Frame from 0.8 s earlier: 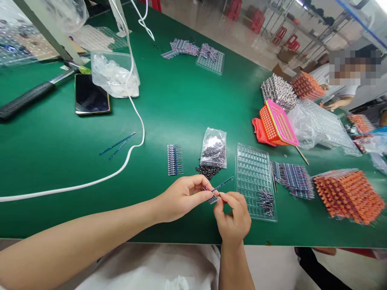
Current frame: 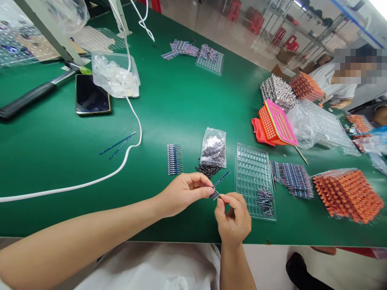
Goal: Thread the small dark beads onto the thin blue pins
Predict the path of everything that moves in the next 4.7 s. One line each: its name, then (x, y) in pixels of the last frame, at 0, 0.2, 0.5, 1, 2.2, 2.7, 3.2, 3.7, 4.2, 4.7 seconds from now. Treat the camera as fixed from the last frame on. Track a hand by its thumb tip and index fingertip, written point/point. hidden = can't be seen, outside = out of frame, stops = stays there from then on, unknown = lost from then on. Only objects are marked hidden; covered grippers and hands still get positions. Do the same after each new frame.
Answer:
blue strip with small pins: (216, 192) (217, 192) (217, 193) (217, 192) (214, 194) (213, 195) (213, 195) (213, 196) (214, 196) (213, 200)
left hand: (215, 192)/(213, 189) (215, 192)/(213, 191) (215, 193)/(214, 191) (215, 192)/(213, 191) (214, 192)/(212, 193) (215, 194)/(211, 194) (213, 193)/(210, 195) (213, 195)/(213, 192) (213, 195)/(211, 197) (213, 198)/(211, 202)

